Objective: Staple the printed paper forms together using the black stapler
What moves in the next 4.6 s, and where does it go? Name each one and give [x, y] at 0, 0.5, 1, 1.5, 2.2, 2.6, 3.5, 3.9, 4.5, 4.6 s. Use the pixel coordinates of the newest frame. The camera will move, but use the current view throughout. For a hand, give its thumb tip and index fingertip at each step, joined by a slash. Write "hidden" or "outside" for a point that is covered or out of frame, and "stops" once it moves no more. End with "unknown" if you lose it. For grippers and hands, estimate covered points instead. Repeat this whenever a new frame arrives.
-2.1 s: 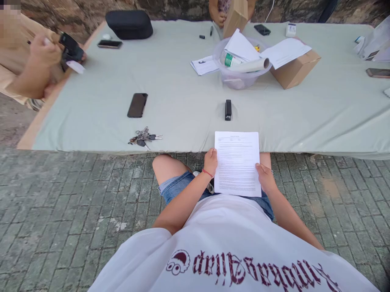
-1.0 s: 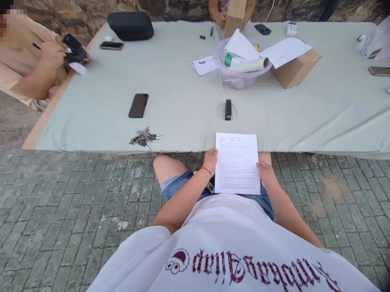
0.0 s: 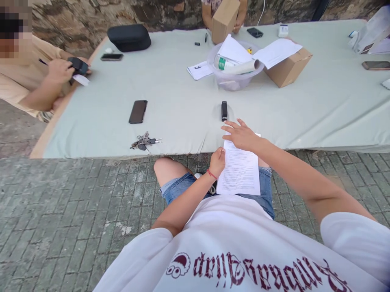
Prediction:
stack of printed paper forms: [239, 166] [240, 163] [240, 165] [240, 165] [237, 160] [237, 160] [235, 160] [238, 152] [240, 142] [241, 142]
left hand: [225, 147]/[227, 153] [227, 147]/[227, 155] [229, 148]/[230, 154] [230, 149]/[231, 155] [219, 147]/[221, 153] [217, 147]/[219, 153] [215, 147]/[216, 153] [221, 144]/[221, 148] [222, 134]/[222, 136] [224, 132]/[223, 134]
right hand: [231, 138]/[221, 139] [234, 128]/[234, 134] [227, 131]/[231, 134] [228, 132]/[231, 134] [242, 130]/[242, 135] [249, 131]/[250, 134] [250, 139]/[250, 141] [253, 136]/[251, 138] [247, 125]/[249, 127] [249, 124]/[251, 125]

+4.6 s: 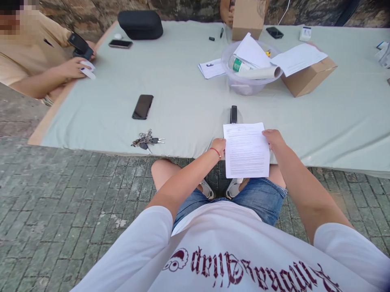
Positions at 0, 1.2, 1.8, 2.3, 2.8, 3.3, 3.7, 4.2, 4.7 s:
stack of printed paper forms: [246, 150] [246, 156] [245, 157] [242, 169] [224, 168] [213, 167] [213, 172] [215, 166] [236, 154]
black stapler: [233, 114] [234, 118] [233, 119] [230, 132] [227, 135] stops
left hand: [230, 138]/[229, 140] [232, 151]/[231, 154] [231, 154]/[230, 156] [228, 167]/[226, 171] [209, 172]/[207, 176] [189, 176]/[200, 174] [196, 187]/[201, 182] [195, 185]/[201, 181] [200, 182]/[200, 178]
right hand: [257, 132]/[259, 134] [225, 103]/[228, 96] [229, 110]/[229, 111] [227, 121]/[226, 118] [259, 163]/[258, 161] [229, 171]/[232, 172] [229, 177]/[229, 173] [238, 173]/[236, 172] [257, 161]/[257, 155]

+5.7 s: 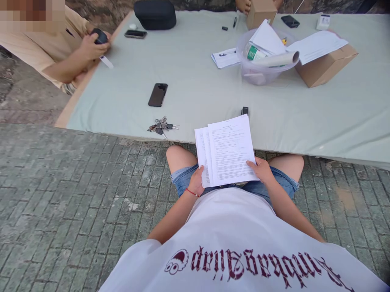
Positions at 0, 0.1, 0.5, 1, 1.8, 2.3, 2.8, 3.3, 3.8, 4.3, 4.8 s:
stack of printed paper forms: [228, 152] [231, 149] [235, 146] [225, 152] [225, 151] [227, 151] [224, 154] [219, 144] [249, 121] [244, 127] [235, 156]
left hand: [205, 165]/[208, 164] [205, 165]/[208, 164] [205, 164]/[211, 163] [207, 164]/[209, 160] [208, 163]/[209, 160] [209, 165]/[210, 162] [212, 169]/[213, 166] [212, 158]/[209, 149] [235, 129]/[233, 118] [229, 135]/[231, 134] [221, 155]/[225, 158]
right hand: [247, 161]/[245, 160] [252, 158]/[251, 156] [253, 156]/[252, 154] [243, 159]/[244, 157] [247, 156]/[245, 154] [250, 151]/[249, 154] [239, 156]/[239, 157] [234, 156]/[232, 153] [261, 135]/[260, 121] [253, 140]/[249, 137] [252, 157]/[249, 159]

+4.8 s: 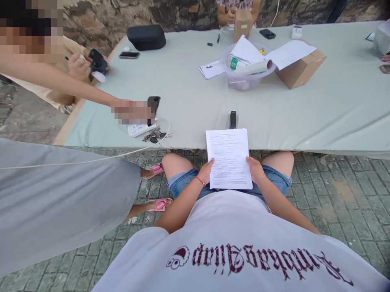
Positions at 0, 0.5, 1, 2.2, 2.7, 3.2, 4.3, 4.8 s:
right hand: [244, 157]/[242, 160] [246, 138]/[242, 138] [219, 138]/[218, 136] [220, 136]/[212, 135] unknown

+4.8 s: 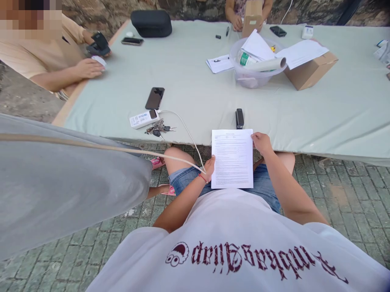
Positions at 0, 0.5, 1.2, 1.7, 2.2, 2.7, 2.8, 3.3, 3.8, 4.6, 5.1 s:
left hand: [216, 153]/[221, 159] [216, 152]/[221, 159] [216, 152]/[221, 159] [218, 142]/[221, 146] [220, 137]/[223, 141] [219, 149]/[221, 154] [218, 149]/[219, 155] [218, 149]/[218, 153] [218, 146]/[219, 150] stops
right hand: [250, 135]/[250, 139] [252, 137]/[253, 143] [251, 151]/[249, 156] [256, 155]/[255, 157] [254, 154]/[254, 158] [252, 153]/[252, 156] [252, 153]/[251, 157] [255, 152]/[255, 158] stops

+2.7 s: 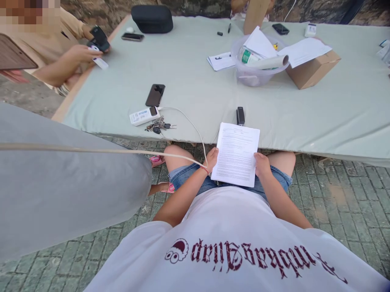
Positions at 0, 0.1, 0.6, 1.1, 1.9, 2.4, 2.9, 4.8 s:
stack of printed paper forms: [236, 154] [236, 154] [237, 154] [239, 154] [239, 155] [239, 155] [246, 156] [257, 149]
left hand: [219, 147]/[221, 152] [218, 148]/[219, 153] [218, 147]/[218, 151] [218, 144]/[219, 149] [219, 145]/[221, 149] [219, 146]/[221, 150] [226, 146]/[227, 150] [238, 131]/[238, 138]

